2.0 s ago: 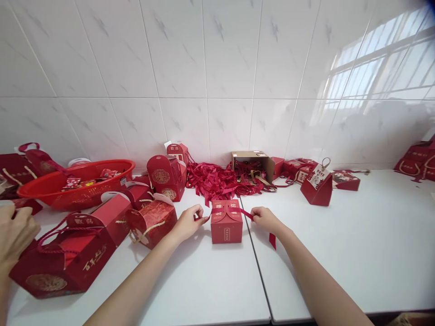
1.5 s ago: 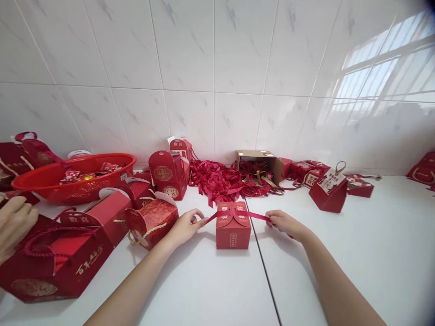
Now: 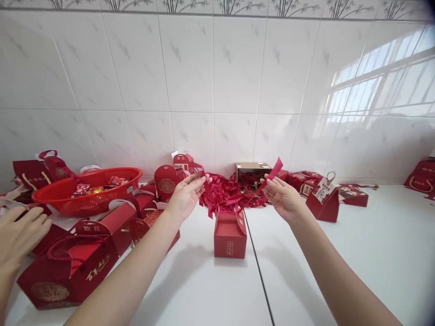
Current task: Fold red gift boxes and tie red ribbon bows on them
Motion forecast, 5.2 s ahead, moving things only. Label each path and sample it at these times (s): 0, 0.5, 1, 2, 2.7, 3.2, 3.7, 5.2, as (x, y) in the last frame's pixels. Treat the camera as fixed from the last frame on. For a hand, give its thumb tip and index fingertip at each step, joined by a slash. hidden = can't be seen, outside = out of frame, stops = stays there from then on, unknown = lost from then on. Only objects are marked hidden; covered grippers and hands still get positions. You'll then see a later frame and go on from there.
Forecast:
small plain red gift box with gold characters: (230, 236) (235, 249) (228, 271) (228, 270) (231, 256) (233, 257) (231, 256) (233, 279)
red satin ribbon: (218, 206) (220, 197) (219, 201) (224, 212) (232, 237) (231, 237) (231, 237) (235, 248)
left hand: (205, 178)/(203, 173) (211, 155)/(208, 157) (218, 163)/(213, 165) (224, 188)/(225, 182) (183, 254)/(194, 254) (225, 235)/(219, 232) (226, 235)/(216, 234) (233, 245)/(242, 251)
right hand: (267, 180)/(270, 174) (262, 162)/(259, 166) (264, 162)/(261, 166) (242, 198)/(232, 201) (304, 244)/(302, 250) (237, 246)/(233, 223) (237, 245)/(237, 220) (244, 254)/(244, 256)

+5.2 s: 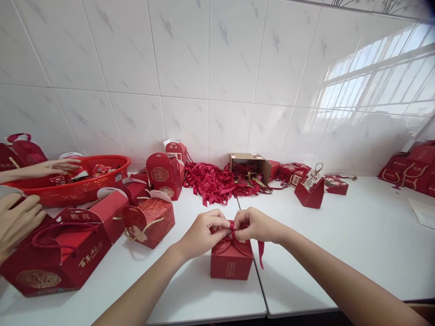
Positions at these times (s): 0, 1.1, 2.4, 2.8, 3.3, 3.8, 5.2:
small plain red gift box with gold characters: (231, 255) (230, 247) (239, 243) (303, 200) stops
red satin ribbon: (232, 230) (231, 228) (233, 221) (269, 204) (302, 189) stops
orange-red patterned gift box with gold cord: (150, 223) (150, 223) (150, 223) (156, 219) (204, 247) (204, 244) (225, 219)
red satin ribbon: hidden hidden hidden hidden hidden (230, 195) (253, 217)
left hand: (228, 228)/(236, 234) (213, 215)/(211, 224) (168, 216)/(157, 212) (159, 213)/(140, 203) (192, 253)/(188, 224) (201, 262)/(188, 227) (205, 213)/(212, 209)
right hand: (238, 236)/(238, 238) (257, 236)/(254, 226) (244, 246)/(235, 211) (272, 206)/(275, 190) (223, 197)/(225, 192) (225, 198)/(227, 194) (233, 213)/(243, 215)

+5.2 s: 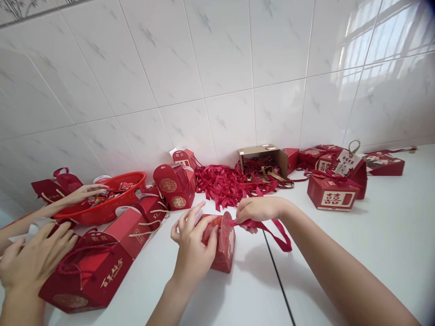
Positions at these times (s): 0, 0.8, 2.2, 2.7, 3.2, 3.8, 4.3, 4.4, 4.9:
orange-red patterned gift box with gold cord: (220, 244) (216, 245) (218, 259) (218, 259) (219, 252) (220, 257) (219, 263) (218, 267) (224, 265)
red satin ribbon: (265, 228) (241, 233) (216, 241) (214, 239) (195, 230) (219, 230) (219, 242) (218, 246) (223, 245)
left hand: (211, 226)/(218, 220) (203, 212)/(206, 212) (189, 236)/(195, 226) (191, 233)/(198, 230) (171, 254)/(171, 259) (210, 229)/(202, 235) (203, 238)/(191, 257) (202, 241)/(184, 258) (208, 244)/(200, 265)
right hand: (240, 225)/(251, 228) (211, 215)/(212, 213) (203, 228)/(208, 234) (199, 231)/(206, 238) (225, 211)/(228, 212) (231, 227)/(239, 222) (244, 238)/(253, 242) (244, 239)/(258, 246) (242, 233)/(261, 243)

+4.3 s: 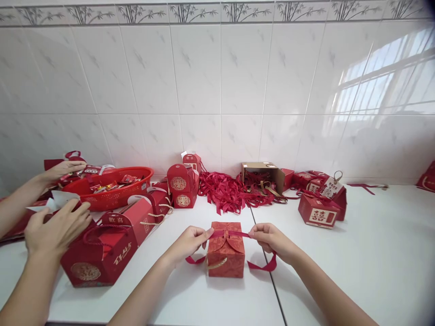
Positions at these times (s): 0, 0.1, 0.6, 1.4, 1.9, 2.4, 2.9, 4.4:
red satin ribbon: (227, 234) (227, 236) (230, 237) (232, 228) (231, 225) (232, 224) (232, 223) (232, 215)
left hand: (216, 228)/(201, 244) (215, 230)/(196, 244) (221, 232)/(210, 250) (206, 252)/(210, 248) (185, 213)/(191, 203) (174, 217)/(176, 206) (173, 202)/(178, 201) (245, 178)/(240, 181)
right hand: (249, 233)/(255, 238) (249, 233)/(259, 241) (247, 229)/(261, 240) (256, 236)/(253, 245) (271, 224)/(275, 221) (266, 227)/(270, 223) (275, 208)/(278, 210) (240, 176)/(235, 181)

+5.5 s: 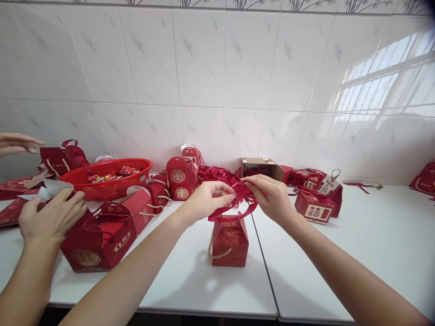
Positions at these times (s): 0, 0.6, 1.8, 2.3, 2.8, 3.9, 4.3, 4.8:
orange-red patterned gift box with gold cord: (229, 243) (229, 242) (230, 242) (230, 242) (234, 247) (233, 254) (231, 250) (230, 248)
red satin ribbon: (230, 206) (229, 198) (229, 225) (231, 227) (231, 227) (233, 229) (231, 231) (229, 230)
left hand: (239, 194)/(237, 196) (228, 177)/(228, 194) (219, 226)/(215, 221) (217, 223)/(209, 221) (226, 224)/(223, 235) (229, 230)/(235, 238) (216, 226)/(217, 229) (218, 223)/(216, 233)
right hand: (251, 183)/(239, 182) (250, 189)/(237, 189) (247, 223)/(242, 216) (249, 226)/(261, 224) (246, 216)/(249, 227) (240, 236)/(242, 235) (252, 234)/(252, 235) (251, 229)/(253, 227)

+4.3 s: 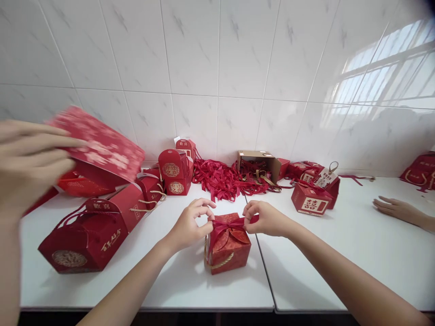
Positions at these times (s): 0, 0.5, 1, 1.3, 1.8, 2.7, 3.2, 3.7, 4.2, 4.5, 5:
orange-red patterned gift box with gold cord: (228, 245) (226, 244) (226, 243) (226, 244) (276, 225) (336, 202) stops
red satin ribbon: (228, 226) (225, 226) (225, 224) (223, 224) (277, 208) (342, 190) stops
tapered red floral gift box: (101, 147) (101, 147) (101, 147) (101, 147) (101, 147) (222, 205) (220, 202) (219, 200) (220, 203) (226, 187) (226, 187)
gold ribbon: hidden hidden hidden hidden hidden (268, 180) (268, 180) (264, 177) (252, 167) (264, 173) (254, 198)
left hand: (211, 222)/(213, 225) (214, 219)/(211, 229) (210, 217)/(207, 222) (213, 221)/(210, 218) (198, 214)/(190, 204) (214, 197)/(213, 190) (214, 199)/(216, 200) (212, 197)/(215, 198) (216, 193)/(217, 194) (226, 166)/(226, 160) (239, 176)/(249, 176)
right hand: (249, 229)/(249, 231) (248, 224)/(250, 222) (254, 226)/(253, 218) (234, 256)/(223, 216) unknown

